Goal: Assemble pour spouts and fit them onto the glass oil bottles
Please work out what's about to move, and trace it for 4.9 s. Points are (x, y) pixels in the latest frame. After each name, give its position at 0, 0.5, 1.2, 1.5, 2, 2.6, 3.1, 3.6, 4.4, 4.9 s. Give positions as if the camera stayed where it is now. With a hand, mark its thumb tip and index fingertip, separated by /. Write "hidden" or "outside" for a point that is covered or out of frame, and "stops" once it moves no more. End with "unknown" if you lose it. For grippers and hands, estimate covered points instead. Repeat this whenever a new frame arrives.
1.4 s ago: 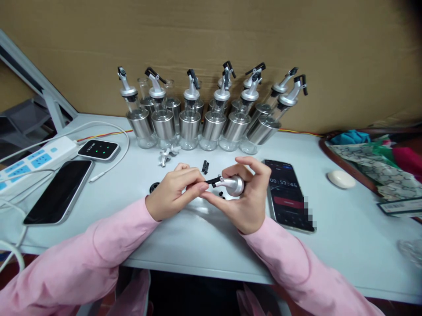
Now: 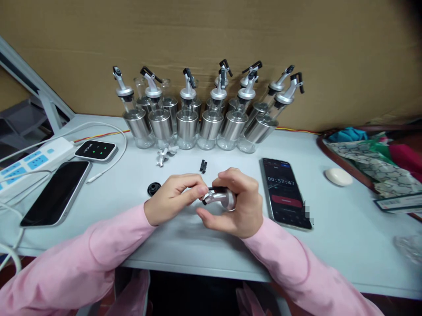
silver pour spout with black stopper: (222, 198) (230, 185) (231, 180) (231, 180) (238, 181) (226, 188) (222, 191) (220, 195) (230, 190) (227, 190)
black spout lever: (212, 189) (210, 174) (203, 171) (208, 177) (213, 178) (211, 184) (211, 181) (212, 182) (210, 182) (209, 177)
left hand: (213, 186)/(201, 203) (205, 179)/(201, 191) (195, 168)/(190, 189) (199, 173)/(194, 194) (204, 174)/(197, 193) (207, 182)/(200, 196) (208, 181)/(198, 195) (208, 180)/(196, 196) (205, 177)/(197, 188) (203, 171)/(198, 187)
right hand: (196, 209)/(217, 180) (202, 193)/(236, 164) (209, 187)/(234, 157) (210, 187)/(232, 157) (218, 182)/(241, 157) (199, 193)/(228, 162) (201, 194)/(222, 168) (201, 191)/(217, 198) (204, 192)/(227, 167) (202, 192)/(223, 165)

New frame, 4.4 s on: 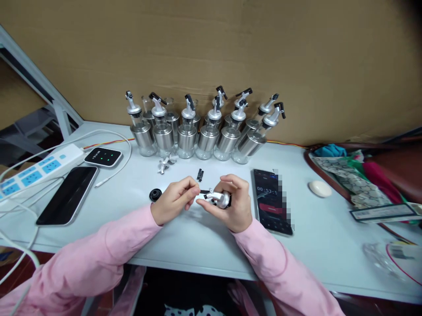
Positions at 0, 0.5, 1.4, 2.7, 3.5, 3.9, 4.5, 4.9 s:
silver pour spout with black stopper: (220, 199) (217, 199) (215, 200) (217, 207) (219, 201) (218, 191) (214, 197) (217, 207)
left hand: (200, 187)/(194, 196) (199, 183)/(194, 195) (202, 191)/(191, 207) (206, 201)/(192, 215) (204, 187)/(199, 204) (210, 192)/(199, 205) (206, 197)/(196, 208) (209, 205)/(193, 211)
right hand: (199, 200)/(218, 180) (198, 200)/(215, 179) (194, 205)/(212, 177) (199, 212)/(217, 198) (202, 203)/(221, 194) (201, 195)/(218, 173) (194, 201)/(209, 194) (196, 208)/(213, 207)

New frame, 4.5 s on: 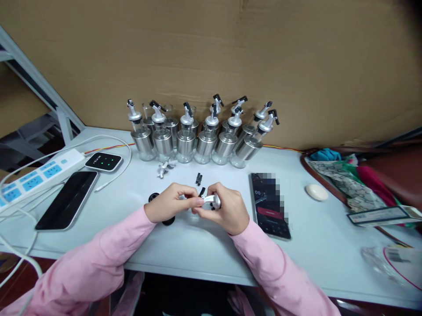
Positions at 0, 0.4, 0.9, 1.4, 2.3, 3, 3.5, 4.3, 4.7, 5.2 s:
silver pour spout with black stopper: (212, 201) (215, 210) (214, 209) (213, 207) (215, 200) (214, 205) (216, 206) (218, 198) (217, 198) (216, 203)
black spout lever: (202, 192) (203, 202) (202, 199) (200, 198) (201, 190) (204, 194) stops
left hand: (205, 201)/(195, 212) (207, 209)/(191, 215) (208, 207)/(194, 210) (206, 203)/(192, 205) (204, 194)/(195, 203) (204, 199)/(196, 205) (205, 198)/(197, 205) (205, 193)/(198, 201) (206, 196)/(199, 198) (207, 199)/(205, 192)
right hand: (193, 205)/(207, 198) (194, 211)/(211, 211) (194, 208)/(209, 209) (194, 204)/(210, 208) (196, 200)/(211, 199) (196, 204)/(211, 205) (195, 206)/(213, 206) (195, 203)/(215, 198) (195, 201)/(213, 198) (196, 203)/(211, 201)

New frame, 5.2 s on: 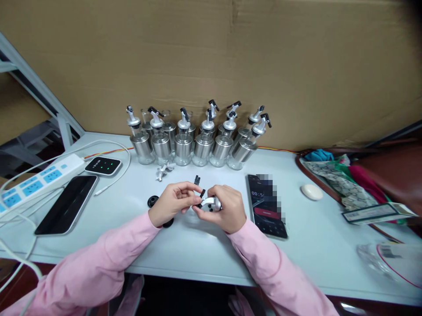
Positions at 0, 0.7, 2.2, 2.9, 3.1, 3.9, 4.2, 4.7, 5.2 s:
silver pour spout with black stopper: (213, 204) (209, 200) (212, 197) (213, 208) (215, 208) (213, 211) (214, 209) (223, 178) (226, 176)
black spout lever: (202, 194) (194, 198) (195, 193) (200, 200) (201, 204) (202, 208) (203, 204) (216, 169) (220, 165)
left hand: (204, 199)/(202, 194) (197, 194)/(197, 201) (198, 204)/(193, 203) (203, 208)/(195, 208) (202, 200)/(200, 202) (204, 203)/(199, 200) (200, 190)/(199, 195) (192, 125)/(184, 99) (204, 113)/(198, 111)
right hand: (194, 204)/(208, 202) (201, 200)/(204, 200) (191, 220)/(212, 187) (192, 213)/(212, 202) (194, 213)/(216, 202) (195, 214)/(208, 205) (195, 209)/(211, 207) (220, 188)/(223, 178) (223, 181)/(223, 176)

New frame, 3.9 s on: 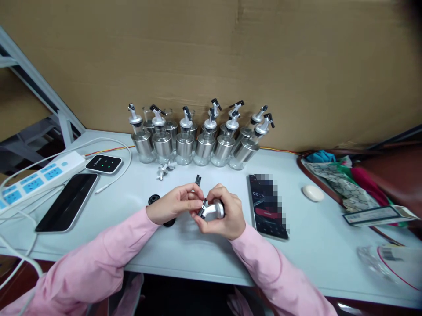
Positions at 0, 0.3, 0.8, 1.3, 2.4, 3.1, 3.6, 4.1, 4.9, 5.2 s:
silver pour spout with black stopper: (214, 211) (216, 208) (225, 178) (228, 176) (232, 169) (195, 167) (187, 173) (188, 175) (170, 117) (179, 114)
black spout lever: (203, 207) (204, 203) (218, 168) (222, 165) (239, 160) (205, 153) (192, 160) (193, 162) (166, 100) (178, 101)
glass oil bottle with steel sleeve: hidden hidden (192, 135) (192, 134) (189, 186) (181, 197) (179, 197) (180, 197) (180, 156) (182, 145)
left hand: (206, 202)/(201, 200) (202, 190)/(200, 194) (194, 124)/(187, 97) (206, 111)/(200, 109) (200, 160)/(194, 152) (192, 190)/(186, 163) (188, 193)/(181, 164) (186, 193)/(182, 167) (176, 139)/(163, 120) (182, 128)/(174, 116)
right hand: (196, 214)/(210, 205) (196, 209)/(213, 207) (222, 187)/(226, 178) (225, 181)/(225, 176) (232, 183)/(228, 168) (204, 182)/(196, 175) (193, 183)/(180, 178) (193, 187)/(180, 181) (215, 184)/(220, 166) (212, 184)/(211, 170)

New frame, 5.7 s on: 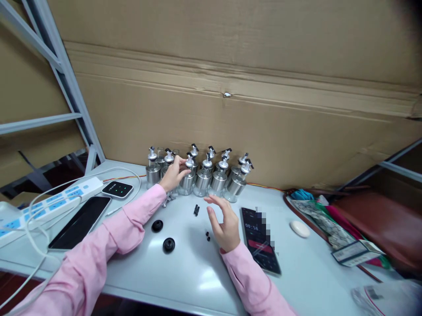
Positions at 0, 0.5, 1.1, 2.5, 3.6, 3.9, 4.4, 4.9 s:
bare silver spout body: hidden (171, 196) (170, 202) (200, 217) (196, 225) stops
small black plug: (208, 239) (208, 239) (208, 239) (208, 239) (208, 239) (208, 238) (206, 237) (199, 242)
left hand: (190, 170)/(186, 164) (169, 189)/(173, 186) (169, 205)/(171, 203) (192, 229)/(198, 219) (193, 234)/(196, 224) stops
right hand: (210, 208)/(208, 197) (214, 209)/(213, 197) (214, 208)/(214, 196) (202, 213)/(202, 213) (204, 238)/(203, 233) (211, 240)/(210, 239) (208, 235)/(206, 240) (205, 238)/(203, 239)

